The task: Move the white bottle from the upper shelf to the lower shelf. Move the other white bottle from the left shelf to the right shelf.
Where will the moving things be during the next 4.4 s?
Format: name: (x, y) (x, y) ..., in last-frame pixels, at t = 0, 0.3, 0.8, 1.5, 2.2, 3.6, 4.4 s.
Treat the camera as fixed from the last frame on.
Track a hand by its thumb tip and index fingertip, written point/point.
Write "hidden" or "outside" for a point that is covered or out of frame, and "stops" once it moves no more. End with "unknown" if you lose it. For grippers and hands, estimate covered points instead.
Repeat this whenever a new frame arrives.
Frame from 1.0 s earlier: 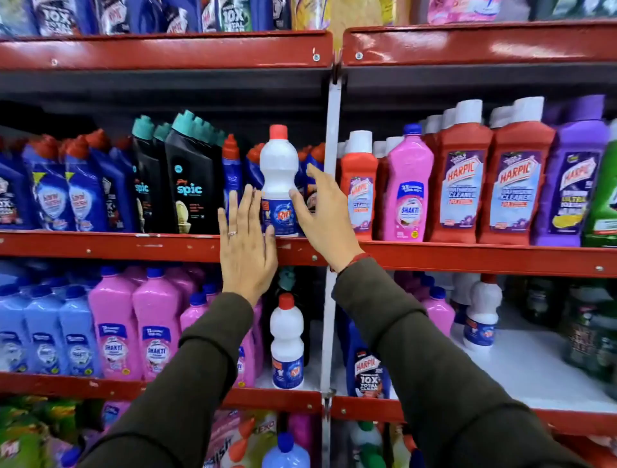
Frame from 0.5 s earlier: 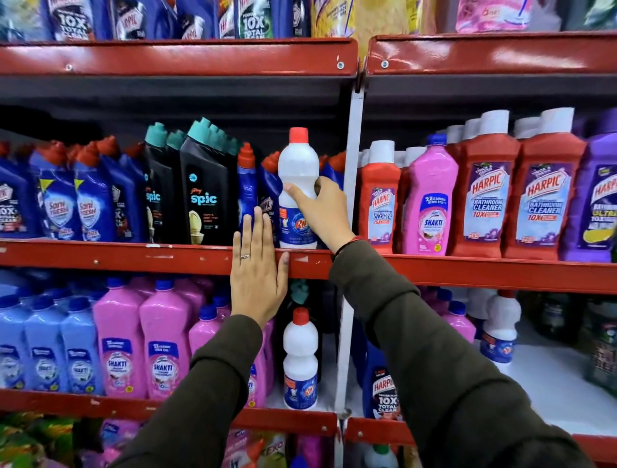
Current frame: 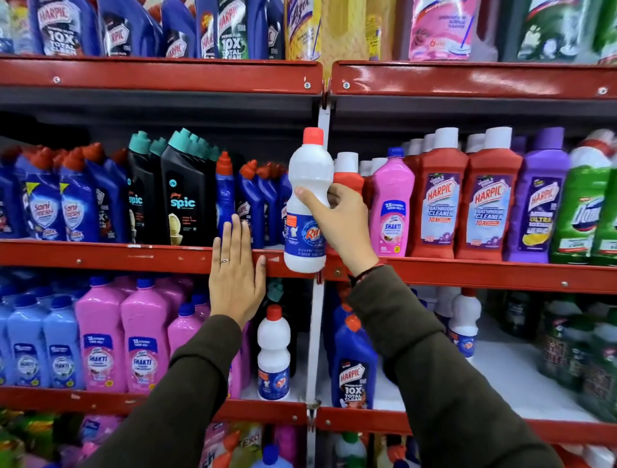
white bottle with red cap: (309, 202) (360, 236) (456, 322) (479, 335) (477, 330) stops
white bottle with red cap: (274, 353) (274, 353) (274, 353) (274, 353) (274, 353) (280, 342) (470, 363)
left hand: (257, 256)/(238, 224) (307, 273)/(291, 239) (408, 356)/(395, 318) (406, 381)/(391, 348) (407, 383)/(392, 346) (259, 394)/(247, 363) (381, 407)/(368, 366)
right hand: (300, 191)/(308, 194) (350, 227)/(359, 224) (448, 323)/(457, 310) (471, 338)/(484, 329) (451, 355)/(464, 333) (270, 345)/(288, 326) (449, 357)/(461, 343)

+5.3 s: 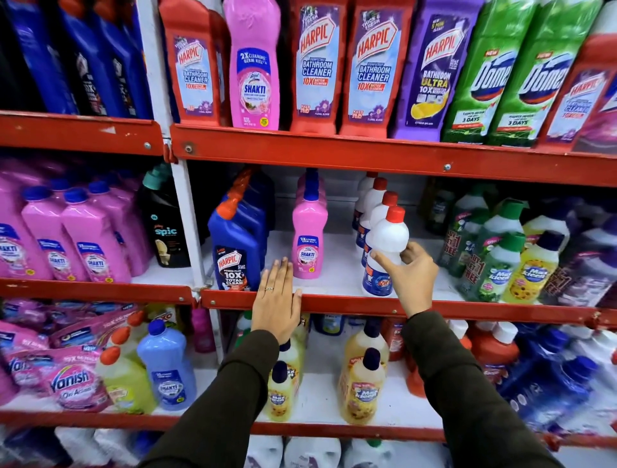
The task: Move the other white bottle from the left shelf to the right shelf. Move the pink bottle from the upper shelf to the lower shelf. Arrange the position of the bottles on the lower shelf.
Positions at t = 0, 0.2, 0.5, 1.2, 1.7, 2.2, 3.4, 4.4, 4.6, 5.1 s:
pink Shakti bottle with blue cap: (254, 56) (254, 56) (254, 56) (254, 55) (270, 24) (306, 141) (308, 250) stops
left hand: (296, 290)/(287, 262) (296, 289)/(288, 259) (293, 246)/(281, 208) (227, 145)/(204, 100) (229, 146)/(205, 100) (252, 195)/(233, 153) (291, 290)/(281, 257) (220, 270)/(209, 254) (249, 285)/(245, 264) (294, 272)/(293, 259)
right hand: (373, 254)/(394, 245) (374, 257)/(413, 234) (348, 224)/(382, 188) (238, 59)/(280, 32) (252, 26)/(277, 14) (295, 147)/(315, 126) (304, 264)/(317, 244) (263, 273)/(264, 262) (320, 272)/(320, 260) (328, 276)/(320, 267)

